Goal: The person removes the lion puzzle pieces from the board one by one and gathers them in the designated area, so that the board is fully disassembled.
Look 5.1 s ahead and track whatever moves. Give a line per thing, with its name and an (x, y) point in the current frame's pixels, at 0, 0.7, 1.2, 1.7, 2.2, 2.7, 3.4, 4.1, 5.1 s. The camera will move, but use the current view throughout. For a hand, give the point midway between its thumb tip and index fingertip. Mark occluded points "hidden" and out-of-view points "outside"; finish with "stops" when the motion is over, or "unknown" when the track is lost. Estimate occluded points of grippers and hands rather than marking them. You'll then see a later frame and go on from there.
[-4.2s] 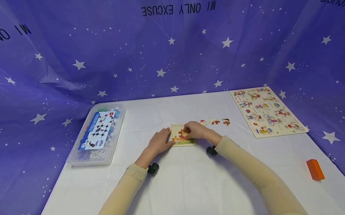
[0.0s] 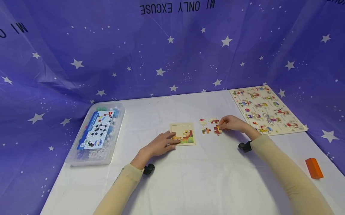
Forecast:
yellow and brown jigsaw piece: (189, 134) (189, 134) (188, 134) (188, 134) (188, 133) (188, 133) (198, 130) (229, 130) (229, 130)
right hand: (219, 128) (197, 128) (188, 134) (190, 136) (191, 134) (190, 133) (200, 129) (232, 127) (199, 128)

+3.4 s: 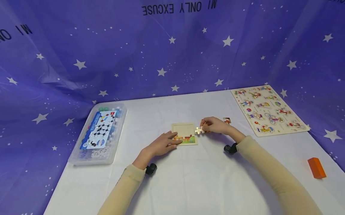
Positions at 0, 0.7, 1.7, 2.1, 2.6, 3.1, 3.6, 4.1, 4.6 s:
yellow and brown jigsaw piece: (199, 130) (230, 129) stops
right hand: (201, 129) (233, 127) (200, 128) (179, 138) (178, 140) (177, 139) (177, 137) stops

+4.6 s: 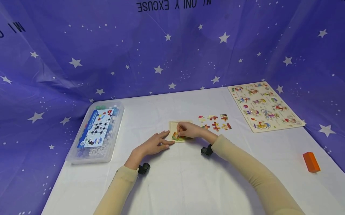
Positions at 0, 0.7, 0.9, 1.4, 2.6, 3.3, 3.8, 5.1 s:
orange and green corner jigsaw piece: (176, 136) (176, 134) (176, 134) (200, 134) hidden hidden (207, 139) (207, 139)
orange and green edge jigsaw piece: (182, 137) (182, 137) (182, 137) (182, 137) (181, 136) (182, 136) (182, 135) (219, 138)
right hand: (177, 134) (178, 132) (178, 132) (199, 130) (180, 137) (182, 136) (184, 134) (219, 136)

